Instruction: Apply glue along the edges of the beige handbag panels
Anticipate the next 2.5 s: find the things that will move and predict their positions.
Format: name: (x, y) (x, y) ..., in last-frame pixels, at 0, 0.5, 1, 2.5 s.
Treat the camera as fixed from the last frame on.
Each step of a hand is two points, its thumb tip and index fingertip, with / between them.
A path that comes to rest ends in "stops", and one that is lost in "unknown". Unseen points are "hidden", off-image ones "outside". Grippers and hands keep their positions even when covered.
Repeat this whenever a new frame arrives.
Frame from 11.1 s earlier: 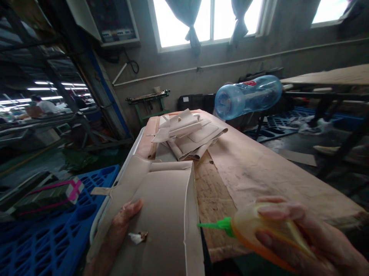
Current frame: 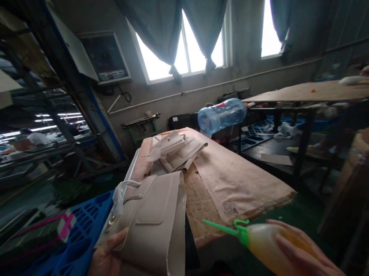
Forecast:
beige leather handbag body: (151, 222) (153, 225) hidden (152, 230)
yellow glue bottle with green nozzle: hidden (224, 200) (216, 198) (226, 228)
left hand: (123, 228)/(121, 211) (125, 239)/(120, 226) unknown

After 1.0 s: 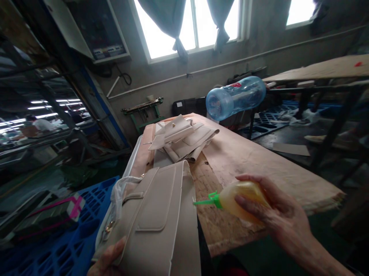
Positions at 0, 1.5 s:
yellow glue bottle with green nozzle: (241, 201) (264, 250)
right hand: (235, 193)/(237, 182) (261, 244)/(258, 223)

